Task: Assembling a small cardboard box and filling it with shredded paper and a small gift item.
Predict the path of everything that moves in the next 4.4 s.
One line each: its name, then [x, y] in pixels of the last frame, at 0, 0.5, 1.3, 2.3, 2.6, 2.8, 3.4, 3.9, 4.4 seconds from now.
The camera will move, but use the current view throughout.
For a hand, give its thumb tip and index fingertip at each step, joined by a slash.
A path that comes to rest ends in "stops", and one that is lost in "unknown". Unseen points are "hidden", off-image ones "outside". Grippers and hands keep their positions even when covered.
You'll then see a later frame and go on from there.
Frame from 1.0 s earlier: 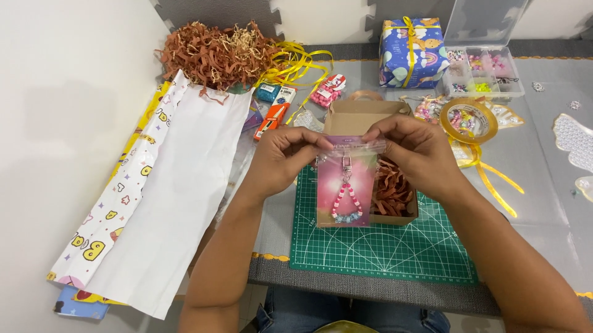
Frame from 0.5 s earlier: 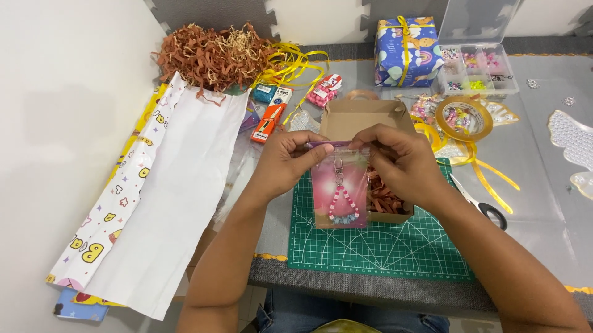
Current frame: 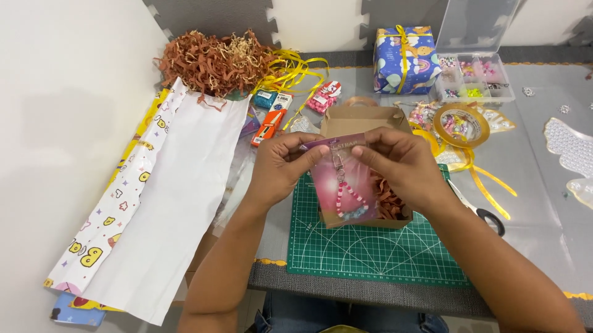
pink beaded keychain in clear bag: [342, 180] [367, 166] [375, 176] [363, 202] [369, 189] stops
left hand: [328, 150]/[330, 141] [315, 140]/[315, 132] [341, 207]/[329, 167] [337, 203]/[333, 192] [340, 204]/[335, 194] [342, 204]/[336, 194] [338, 205]/[331, 192] [333, 200]/[327, 191] [316, 154]/[314, 136]
right hand: [355, 152]/[349, 142] [364, 134]/[358, 130] [355, 153]/[352, 140] [350, 182]/[349, 175] [398, 133]/[398, 123] [426, 127]/[430, 130] [413, 141]/[407, 140] [409, 165]/[404, 135] [409, 169]/[404, 143]

